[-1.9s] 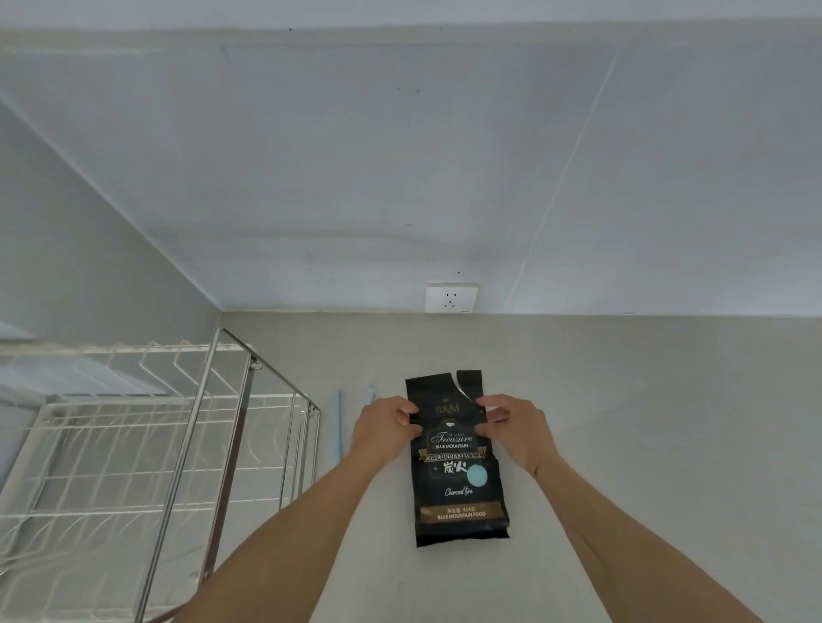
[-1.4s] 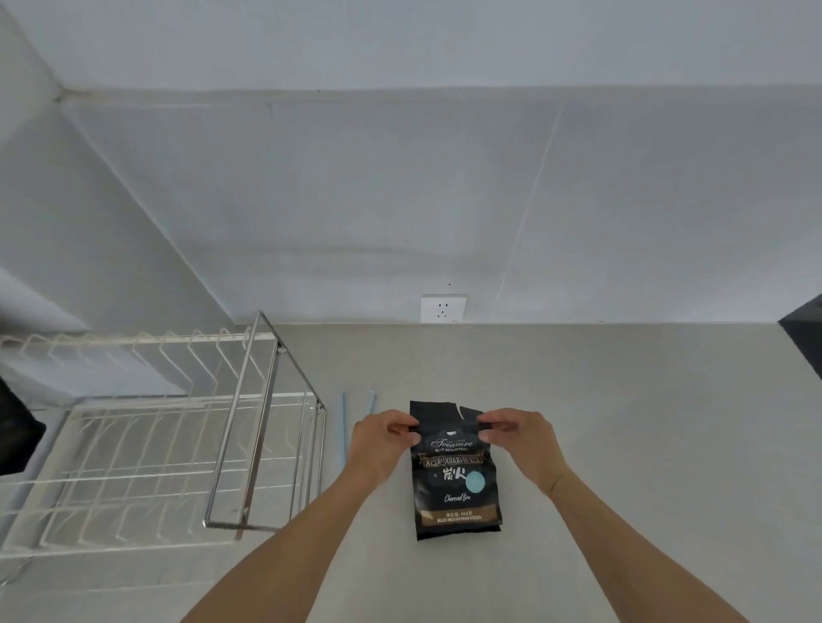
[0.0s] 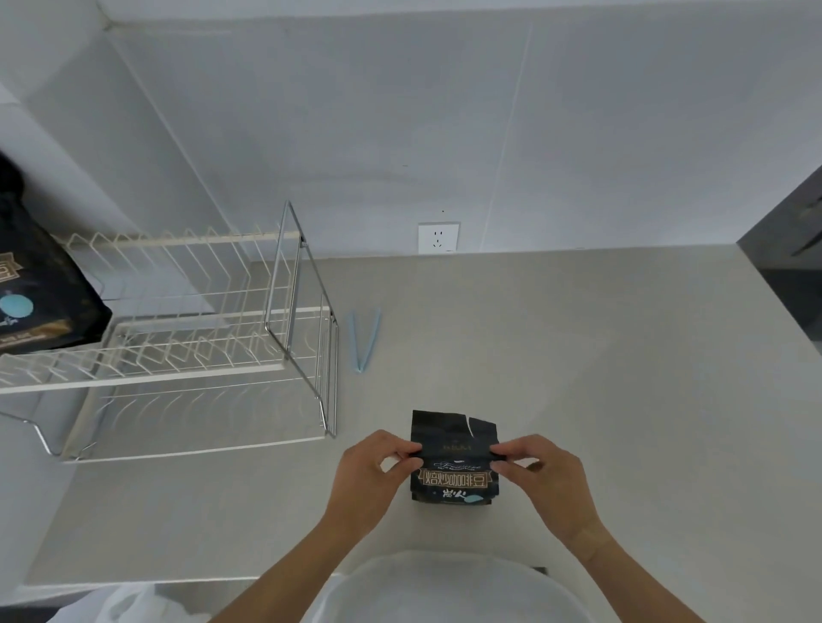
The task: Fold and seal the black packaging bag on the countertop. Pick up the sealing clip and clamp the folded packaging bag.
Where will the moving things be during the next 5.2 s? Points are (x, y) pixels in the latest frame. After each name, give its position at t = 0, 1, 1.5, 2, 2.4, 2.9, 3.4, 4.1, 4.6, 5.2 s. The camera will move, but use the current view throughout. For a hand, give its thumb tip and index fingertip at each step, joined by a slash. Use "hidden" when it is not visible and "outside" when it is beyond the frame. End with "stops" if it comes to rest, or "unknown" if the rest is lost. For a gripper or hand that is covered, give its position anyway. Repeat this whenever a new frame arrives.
small black coffee bag: (455, 465) (458, 481) (454, 477) (454, 469) (453, 467) (454, 465) (454, 470) (456, 472) (465, 476) (467, 478)
light blue sealing clip: (363, 343) (363, 343) (363, 343) (363, 343) (363, 341) (402, 361) (442, 446) (462, 458) (465, 460) (475, 460)
left hand: (414, 459)/(419, 448) (452, 453)/(427, 457) (422, 462)/(410, 459) (390, 397)/(384, 385) (374, 376)/(359, 362) (386, 380)/(387, 375) (397, 459)/(405, 448) (427, 459)/(423, 430) (478, 459)/(474, 438) (473, 458)/(471, 447)
right hand: (495, 468)/(493, 457) (473, 467)/(499, 469) (478, 479)/(472, 465) (469, 472)/(466, 451) (470, 470)/(465, 450) (472, 465)/(471, 443) (480, 463)/(471, 446) (487, 468)/(475, 449) (464, 472)/(467, 450) (485, 468)/(490, 455)

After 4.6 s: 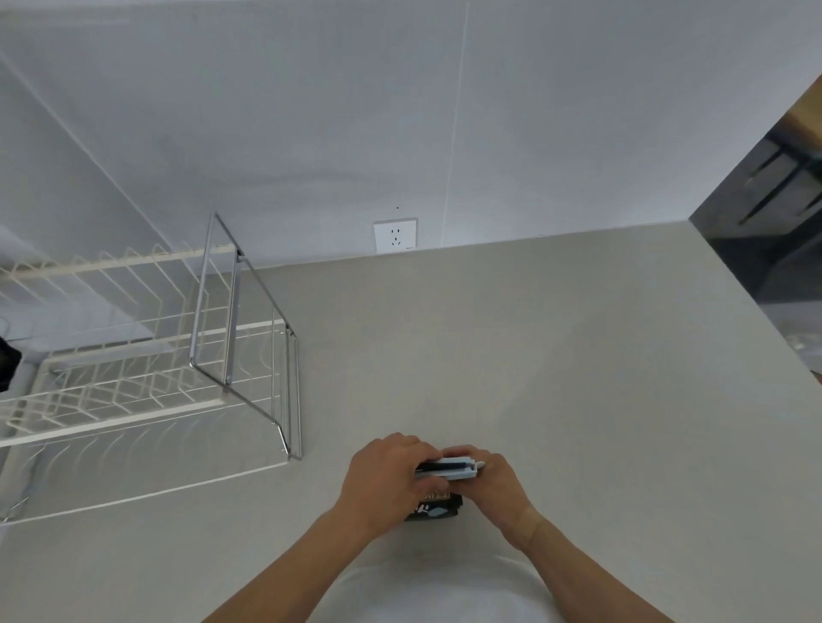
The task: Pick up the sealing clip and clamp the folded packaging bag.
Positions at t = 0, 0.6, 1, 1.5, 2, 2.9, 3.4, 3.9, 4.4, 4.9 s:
small black coffee bag: (438, 489) (439, 492) (437, 493) (433, 493) (433, 497) (432, 495) (397, 499) stops
light blue sealing clip: (439, 468) (454, 466) (438, 470) (435, 472) (445, 476) (436, 482) (369, 486) (381, 495) (371, 499) (378, 497)
left hand: (449, 471)/(444, 448) (444, 471)/(441, 459) (444, 477)/(438, 464) (435, 481)/(433, 455) (439, 474)/(437, 471) (427, 467)/(426, 460) (374, 481)/(377, 463) (381, 485)/(379, 473) (372, 502)/(370, 484) (380, 503)/(374, 494)
right hand: (437, 484)/(439, 460) (457, 479)/(461, 465) (456, 481)/(464, 470) (452, 483)/(454, 461) (441, 486)/(438, 464) (436, 491)/(437, 465) (376, 483)/(377, 470) (389, 479)/(384, 477) (386, 488)/(382, 479) (397, 489)/(395, 486)

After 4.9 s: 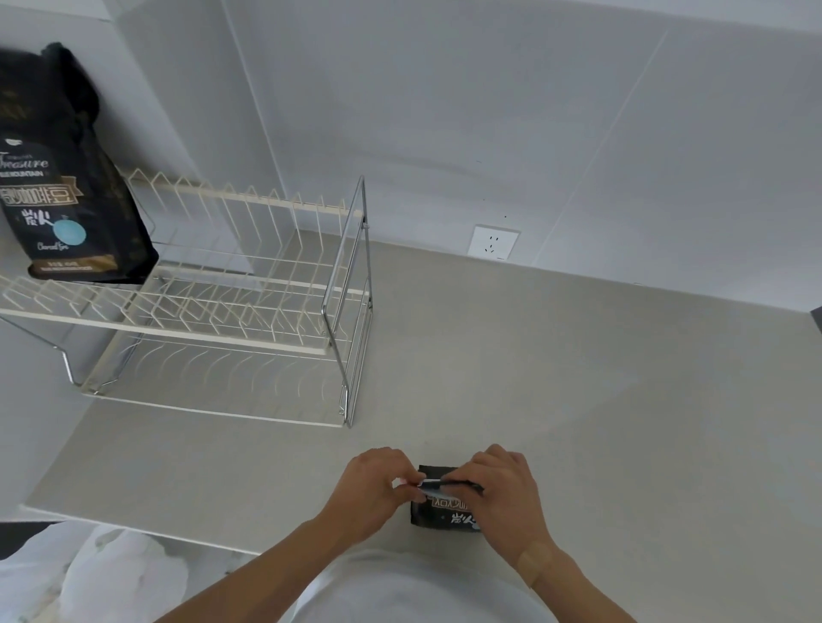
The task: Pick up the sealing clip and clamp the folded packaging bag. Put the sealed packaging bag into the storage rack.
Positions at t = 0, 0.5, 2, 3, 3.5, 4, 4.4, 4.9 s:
small black coffee bag: (444, 500) (468, 502) (455, 501) (473, 433) (527, 317) (495, 183) (263, 147) (176, 213)
light blue sealing clip: (439, 491) (476, 490) (461, 487) (480, 421) (541, 294) (517, 140) (279, 104) (186, 188)
left hand: (424, 495)/(421, 486) (454, 499)/(455, 467) (432, 537)/(430, 455) (444, 453)/(446, 395) (489, 352)/(478, 276) (440, 230)/(417, 136) (198, 188)/(195, 101) (137, 245)/(123, 167)
right hand: (446, 488)/(445, 485) (495, 512)/(499, 476) (473, 548)/(483, 479) (494, 467)/(508, 417) (562, 354)/(570, 299) (539, 225)/(557, 154) (285, 185)/(330, 123) (206, 247)/(228, 197)

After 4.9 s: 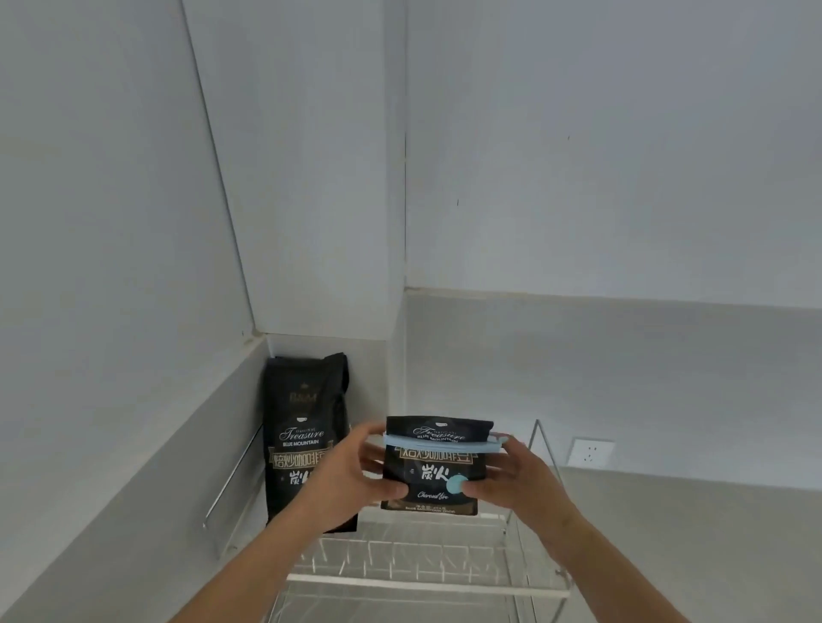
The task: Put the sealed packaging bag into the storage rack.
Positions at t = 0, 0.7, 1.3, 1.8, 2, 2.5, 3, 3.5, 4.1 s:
small black coffee bag: (434, 466) (417, 493) (419, 488) (413, 464) (414, 466) (422, 468) stops
light blue sealing clip: (442, 446) (423, 477) (429, 472) (422, 451) (424, 452) (432, 454) stops
left hand: (402, 497)/(395, 434) (397, 486)/(391, 422) (411, 446)/(411, 442) (404, 420)/(405, 422) (407, 423)/(406, 425) (411, 426)/(409, 423) (405, 431)/(406, 430) (405, 429)/(405, 428) (406, 437)/(407, 421)
right hand: (463, 495)/(469, 449) (451, 527)/(453, 475) (440, 528)/(442, 474) (430, 502)/(438, 452) (429, 501)/(438, 452) (437, 499)/(445, 464) (439, 497)/(444, 466) (441, 493)/(447, 468) (452, 484)/(459, 464)

